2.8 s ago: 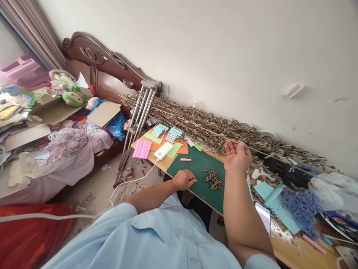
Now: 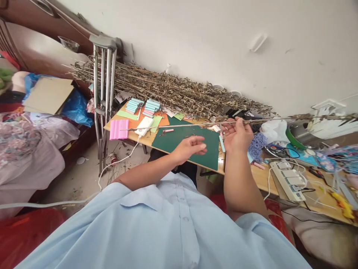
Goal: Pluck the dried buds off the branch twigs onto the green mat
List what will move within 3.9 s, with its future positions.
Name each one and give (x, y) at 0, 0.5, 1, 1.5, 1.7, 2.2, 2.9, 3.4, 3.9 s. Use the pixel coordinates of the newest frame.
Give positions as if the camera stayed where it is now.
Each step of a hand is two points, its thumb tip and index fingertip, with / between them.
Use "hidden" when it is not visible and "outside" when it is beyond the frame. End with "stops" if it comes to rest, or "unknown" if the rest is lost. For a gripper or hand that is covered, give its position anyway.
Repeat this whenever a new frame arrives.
long dried branch with buds: (257, 120) (264, 119) (256, 118) (259, 120) (257, 120) (255, 122) (251, 112) (252, 107) (265, 108)
left hand: (208, 145)/(206, 142) (164, 151)/(166, 152) (172, 160)/(173, 163) (173, 159)/(173, 161) (172, 159)/(172, 160) (173, 160)/(172, 162) (172, 159)/(171, 162) (169, 158)/(169, 160) (164, 163)/(161, 167)
right hand: (240, 116)/(237, 119) (270, 115)/(266, 113) (236, 124)/(232, 124) (182, 152)/(183, 149) (185, 152)/(184, 153) (187, 153)/(184, 156) (195, 145)/(190, 142) (195, 146)/(191, 144) (195, 147)/(192, 141)

